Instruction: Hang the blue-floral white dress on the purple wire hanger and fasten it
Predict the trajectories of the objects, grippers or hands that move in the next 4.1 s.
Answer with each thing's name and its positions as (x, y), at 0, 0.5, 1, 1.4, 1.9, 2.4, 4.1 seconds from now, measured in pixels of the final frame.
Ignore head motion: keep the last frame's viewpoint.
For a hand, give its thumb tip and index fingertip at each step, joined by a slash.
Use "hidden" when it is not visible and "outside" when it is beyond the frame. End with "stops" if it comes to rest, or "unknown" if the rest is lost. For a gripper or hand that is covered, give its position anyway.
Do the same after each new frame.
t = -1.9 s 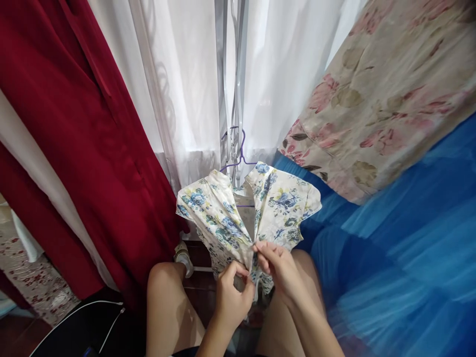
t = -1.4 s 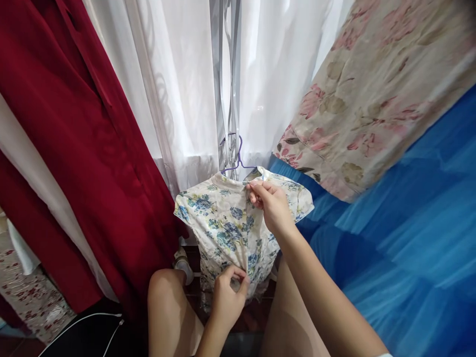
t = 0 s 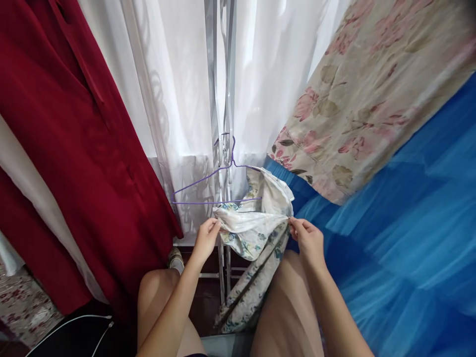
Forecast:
blue-floral white dress: (254, 233) (249, 280) (252, 290) (233, 265) (226, 231) (219, 241) (222, 239)
left hand: (223, 223)/(222, 227) (250, 240)/(253, 245) (233, 288)/(231, 293) (186, 239)/(187, 239) (182, 201)/(185, 200) (201, 188)/(200, 188) (191, 167)/(187, 177)
right hand: (288, 220)/(288, 229) (245, 277)/(238, 257) (259, 243)/(256, 242) (264, 216)/(259, 212) (249, 202)/(257, 210) (247, 213)/(252, 222) (280, 206)/(274, 197)

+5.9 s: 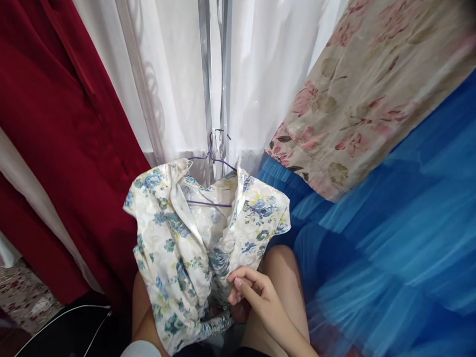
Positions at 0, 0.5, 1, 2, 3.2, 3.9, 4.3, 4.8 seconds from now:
blue-floral white dress: (199, 248) (198, 244) (203, 240) (205, 233) (228, 230) (232, 294) (243, 291) (244, 238)
right hand: (236, 279)/(230, 286) (222, 256)/(222, 255) (226, 260)/(230, 273) (213, 187)/(216, 194) (219, 241)/(223, 249) (238, 267)/(232, 274) (248, 263)/(233, 253) (267, 176)/(276, 190)

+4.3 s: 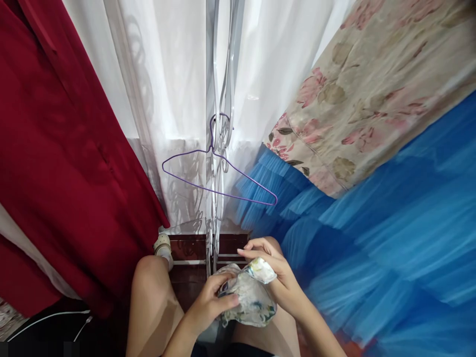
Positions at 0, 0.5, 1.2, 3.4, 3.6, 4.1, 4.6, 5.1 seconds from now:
blue-floral white dress: (249, 295) (249, 236) (234, 236) (163, 284) (122, 307) (199, 230) (219, 239) (217, 232)
purple wire hanger: (216, 167) (216, 167) (216, 167) (134, 166) (152, 188) (250, 163) (227, 164) (230, 167)
left hand: (238, 294)/(238, 276) (205, 251)/(202, 263) (178, 242)/(184, 242) (157, 157)/(162, 160) (188, 178)/(199, 184) unknown
right hand: (255, 265)/(239, 254) (275, 168)/(283, 184) (254, 173)/(247, 176) (234, 338)/(198, 268) (226, 265)/(226, 199) (266, 222)/(280, 177) (269, 209)/(264, 163) (234, 274)/(235, 253)

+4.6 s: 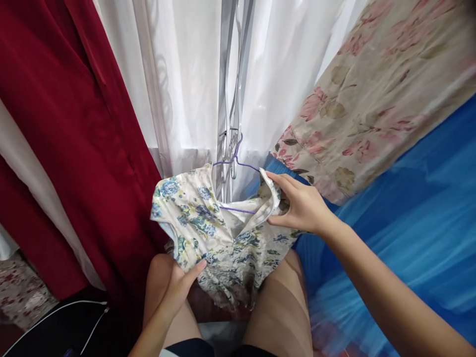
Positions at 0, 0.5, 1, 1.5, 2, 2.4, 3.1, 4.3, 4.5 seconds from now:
blue-floral white dress: (227, 236) (225, 232) (234, 229) (241, 228) (240, 225) (238, 226) (238, 231) (261, 234) (272, 234)
left hand: (203, 260)/(197, 242) (216, 284)/(208, 257) (227, 308)/(232, 278) (216, 274)/(212, 262) (242, 269)/(245, 266) (234, 276)/(239, 272) (225, 228)/(225, 217) (204, 233)/(207, 236) (226, 249)/(233, 250)
right hand: (272, 211)/(266, 172) (240, 270)/(241, 251) (249, 264)/(248, 263) (237, 278)/(240, 288) (243, 268)/(246, 276) (241, 237)/(242, 241) (242, 201)/(243, 208) (270, 249)/(270, 262) unknown

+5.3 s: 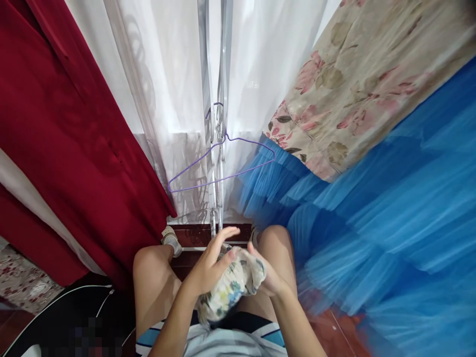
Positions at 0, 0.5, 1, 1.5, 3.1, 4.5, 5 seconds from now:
blue-floral white dress: (232, 283) (234, 282) (206, 225) (206, 216) (226, 216) hidden hidden
left hand: (237, 254)/(240, 239) (206, 295)/(204, 291) (158, 192)/(167, 190) (170, 185)/(172, 189) (171, 162)/(162, 177) unknown
right hand: (247, 245)/(231, 267) (255, 249)/(257, 252) (244, 188)/(237, 177) (248, 192)/(240, 191) (291, 164)/(271, 173) (275, 252)/(256, 250) (229, 256)/(219, 259)

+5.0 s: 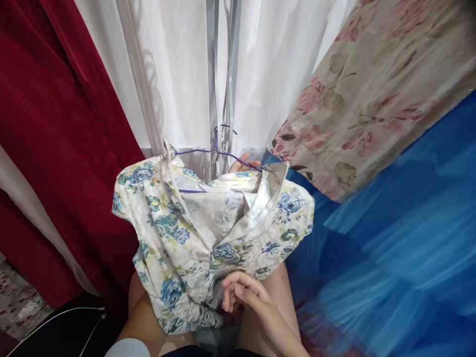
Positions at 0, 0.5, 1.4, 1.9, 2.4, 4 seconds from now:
blue-floral white dress: hidden (202, 237) (218, 232) (217, 236) (212, 231) (225, 238)
right hand: (236, 284)/(224, 287) (229, 271)/(225, 261) (220, 274)/(226, 287) (221, 206)/(222, 216) (221, 197)/(224, 205) (221, 259)/(228, 268)

